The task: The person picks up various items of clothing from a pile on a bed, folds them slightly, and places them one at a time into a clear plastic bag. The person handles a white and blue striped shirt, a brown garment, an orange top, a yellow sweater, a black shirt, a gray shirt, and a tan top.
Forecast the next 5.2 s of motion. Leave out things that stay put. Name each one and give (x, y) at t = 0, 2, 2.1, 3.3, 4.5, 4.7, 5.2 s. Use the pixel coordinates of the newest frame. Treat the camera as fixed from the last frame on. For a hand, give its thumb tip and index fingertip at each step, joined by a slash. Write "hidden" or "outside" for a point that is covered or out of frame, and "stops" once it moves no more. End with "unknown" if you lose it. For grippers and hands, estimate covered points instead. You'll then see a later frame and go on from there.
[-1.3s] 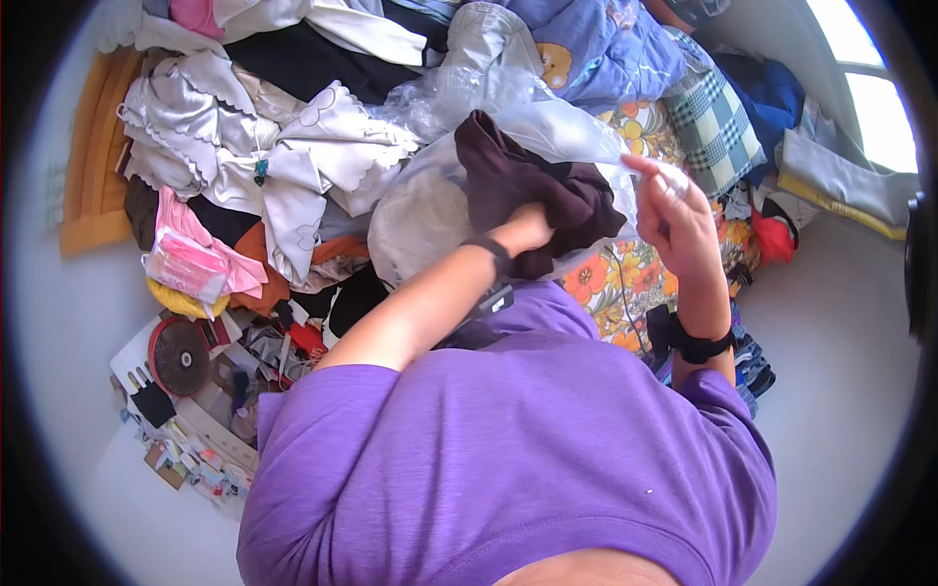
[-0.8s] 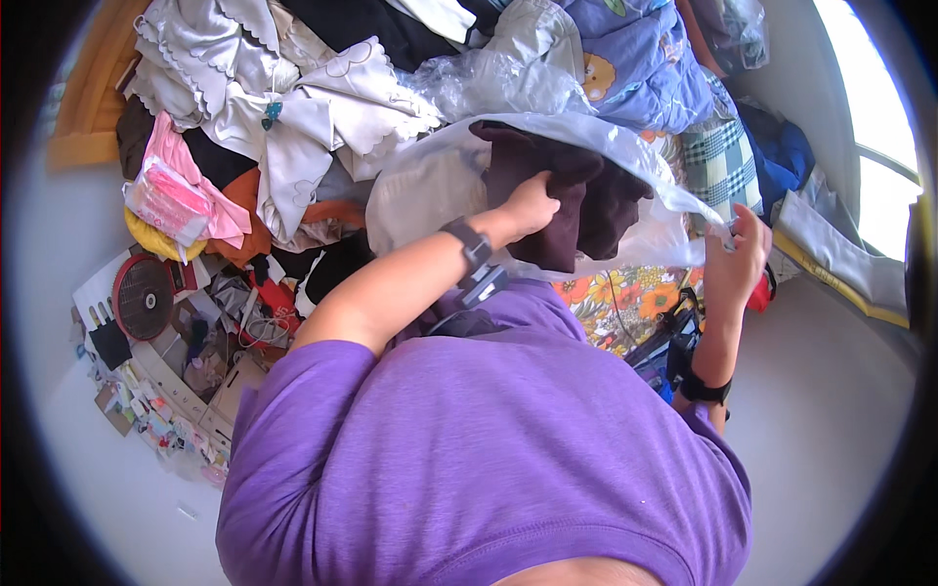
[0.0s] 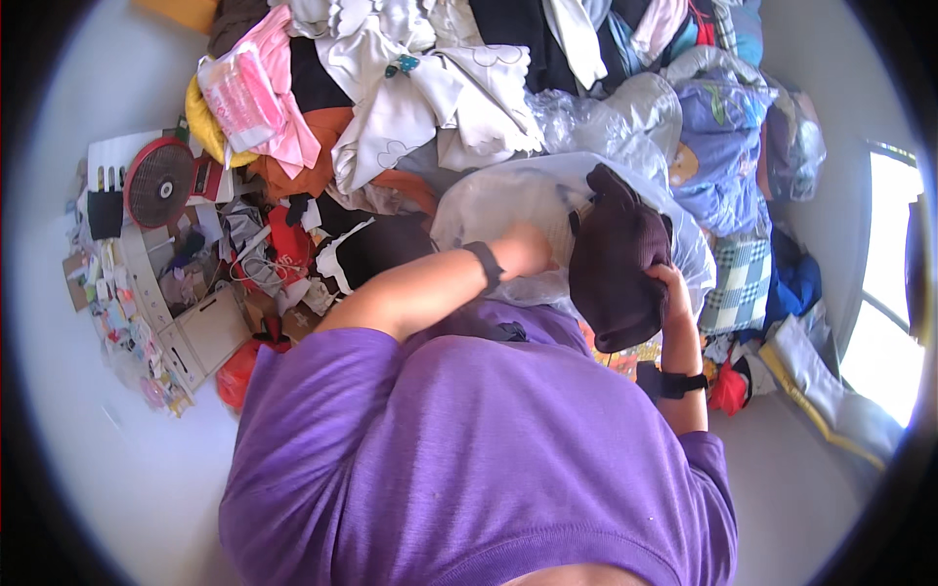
dark maroon garment: (619, 261) hidden hidden (564, 252) stops
clear plastic bag: (550, 227) hidden hidden (524, 231) stops
orange long-sleeved top: (330, 158) (505, 197) (520, 201) (398, 136) (315, 67) (324, 90) (436, 273)
left hand: (554, 256)/(536, 251) (443, 373)/(454, 337) (440, 384)/(457, 353) (140, 261)/(162, 250) unknown
right hand: (653, 266)/(642, 254) (494, 270)/(483, 229) (491, 283)/(482, 239) (316, 124)/(296, 100) outside outside (614, 288)/(607, 281)

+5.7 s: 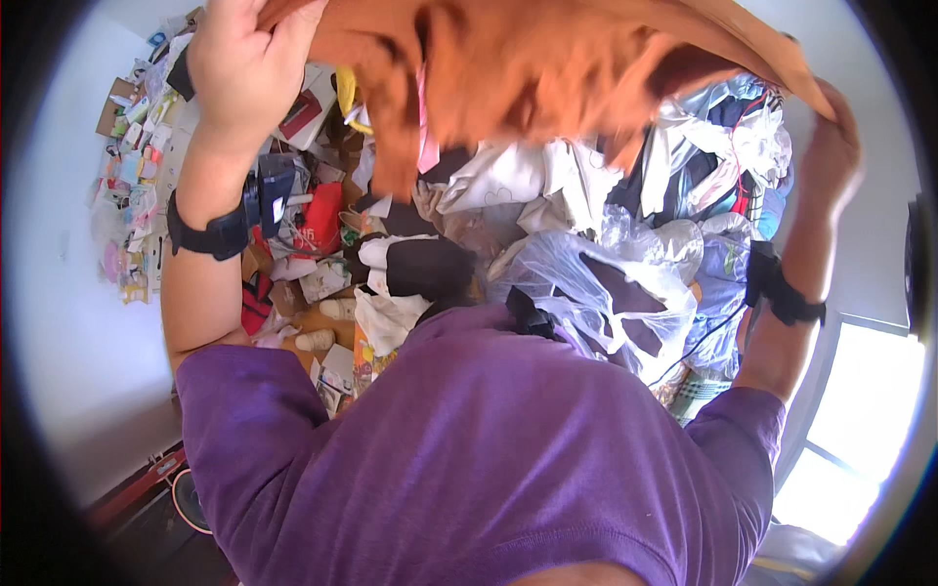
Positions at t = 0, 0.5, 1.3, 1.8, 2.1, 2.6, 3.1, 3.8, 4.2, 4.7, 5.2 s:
orange long-sleeved top: (528, 66) (546, 160) (549, 146) (560, 105) (579, 124) (558, 156) (584, 157) (563, 142) (550, 166) (749, 272) (688, 315)
left hand: (318, 11)/outside (478, 259)/(478, 256) (404, 130)/(400, 134) (446, 127)/(448, 125) (547, 207)/(547, 197) (487, 213)/(483, 207) (455, 206)/(466, 204) (478, 152)/(470, 151) (408, 168)/(404, 157) (574, 261)/(590, 226) (589, 307)/(580, 277)
right hand: (811, 107)/(803, 85) (652, 255)/(644, 247) (624, 136)/(634, 119) (722, 183)/(713, 174) (737, 209)/(734, 194) (610, 227)/(619, 221) (632, 205)/(624, 207) (584, 158)/(588, 153) (551, 186)/(550, 177) (649, 347)/(656, 326) (598, 331)/(608, 326)

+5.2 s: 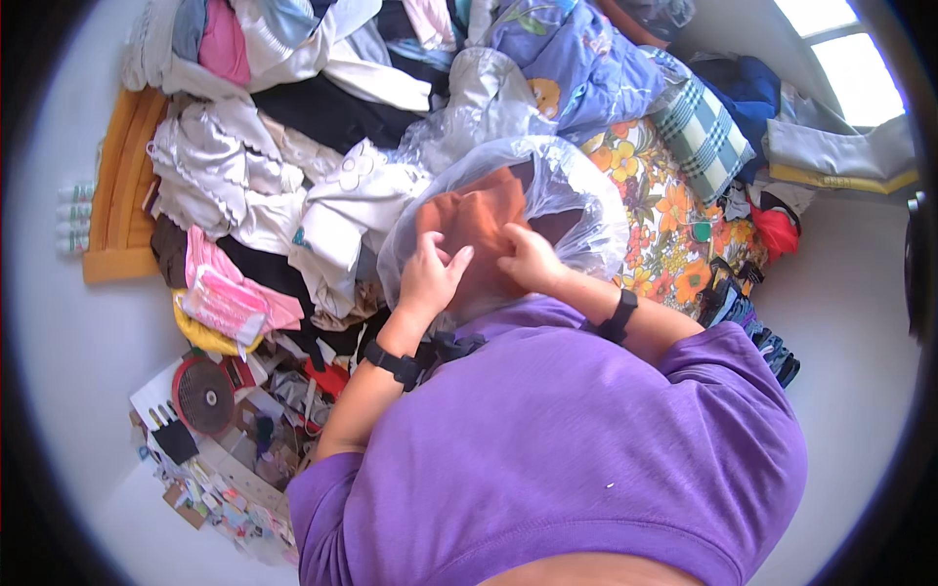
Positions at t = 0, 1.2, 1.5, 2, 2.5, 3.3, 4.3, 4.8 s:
clear plastic bag: (510, 212) (501, 198) (480, 216) (497, 210) (503, 216) (487, 238) (521, 230) (514, 219)
orange long-sleeved top: (473, 231) (522, 211) (503, 220) (475, 238) (519, 207) (523, 211) (550, 208) (535, 205)
left hand: (470, 252)/(439, 239) (550, 199)/(548, 177) (470, 206)/(474, 191) (441, 265)/(431, 252) (453, 259)/(451, 254) (364, 291)/(367, 293) (276, 259)/(255, 256) (301, 268)/(296, 263)
right hand: (501, 259)/(504, 241) (615, 208)/(605, 208) (597, 204)/(591, 204) (498, 243)/(490, 236) (489, 254)/(484, 211) (475, 279)/(455, 246) (499, 240)/(506, 230) (480, 232)/(489, 227)

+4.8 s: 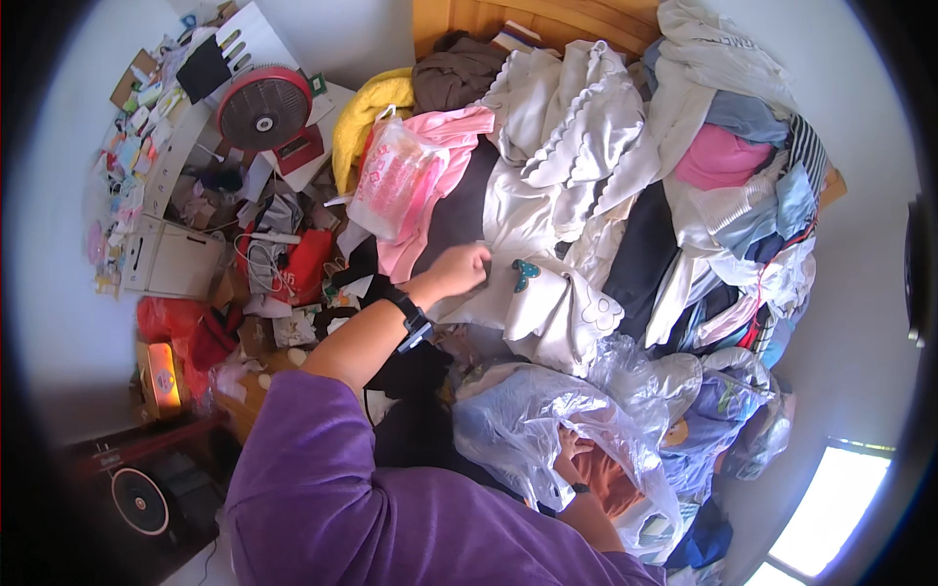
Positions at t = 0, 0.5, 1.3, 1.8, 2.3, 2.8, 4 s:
clear plastic bag: (564, 447) (572, 452) (578, 440) (565, 414) (552, 387) (551, 402) (548, 382)
orange long-sleeved top: (604, 476) (608, 472) (572, 450) (572, 450) (572, 450) hidden hidden
white plastic bag with pink print: (393, 179) (390, 195) (365, 278) (383, 381) (345, 465) (317, 433) (317, 427)
left hand: (481, 265)/(484, 256) (392, 194)/(378, 168) (434, 262)/(426, 259) (379, 375)/(366, 383) (389, 479)/(378, 477) (376, 465)/(375, 457) (321, 456)/(314, 459)
right hand: (547, 425)/(548, 426) (549, 437)/(553, 436) (559, 419)/(565, 418) (543, 403)/(549, 403) (568, 437)/(565, 445) (512, 467)/(513, 460) (526, 431)/(525, 426)

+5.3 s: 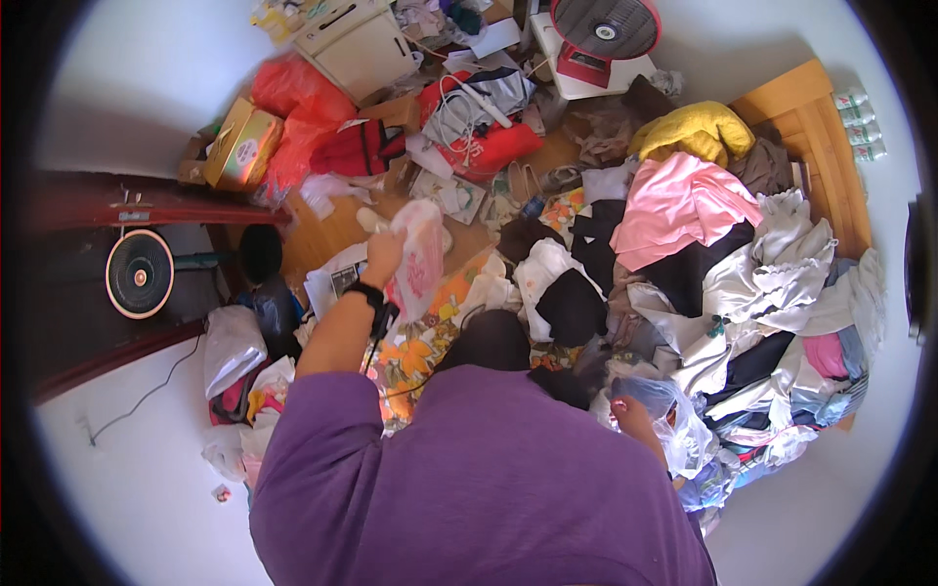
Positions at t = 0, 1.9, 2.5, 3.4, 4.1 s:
clear plastic bag: (655, 418) (689, 473) stops
white plastic bag with pink print: (418, 256) (416, 118) stops
yellow knit sweater: (692, 132) (692, 132) (744, 209) (719, 313) (742, 388)
left hand: (401, 233)/(399, 233) (623, 183)/(619, 173) (741, 280)/(736, 275) (714, 460)/(741, 435) (656, 399)/(677, 375)
right hand: (613, 402)/(611, 401) (664, 300)/(686, 277) (673, 277)/(679, 270) (684, 393)/(684, 373) (752, 429)/(748, 415)

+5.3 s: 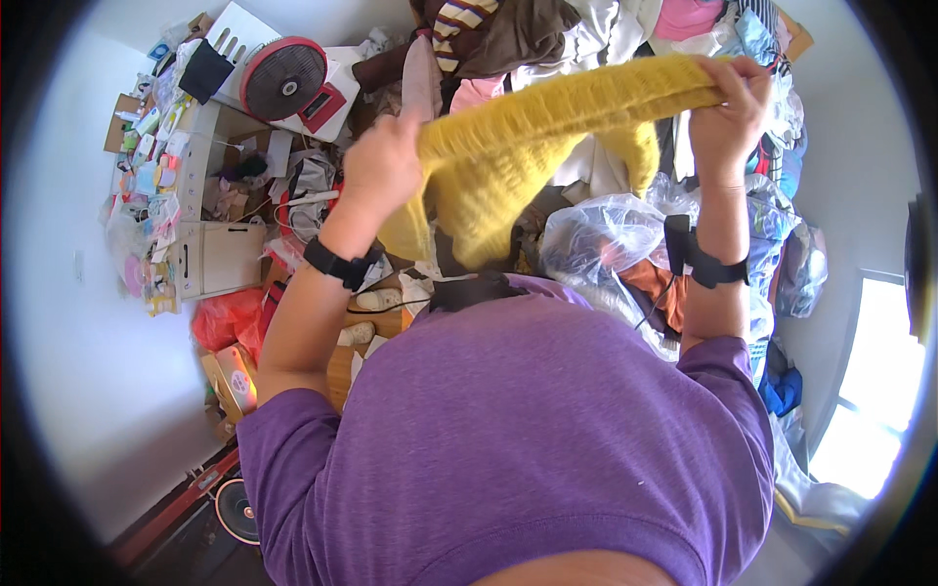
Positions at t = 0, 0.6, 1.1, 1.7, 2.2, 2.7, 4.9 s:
clear plastic bag: (616, 264) (616, 264) (616, 264) (616, 264) (640, 249) (623, 263) (623, 263)
yellow knit sweater: (535, 139) (543, 125) (570, 95) (552, 115) (553, 122) (538, 122) (548, 98)
left hand: (410, 147)/(413, 107) (362, 119)/(373, 109) outside (451, 189)/(452, 190) (505, 202)/(492, 193) (522, 195)/(535, 193) (467, 172)/(473, 173)
right hand: (707, 85)/(694, 53) (756, 109)/(751, 87) (843, 100)/(845, 93) (655, 186)/(652, 182) (575, 260)/(569, 262) (586, 177)/(575, 184) (628, 146)/(637, 124)

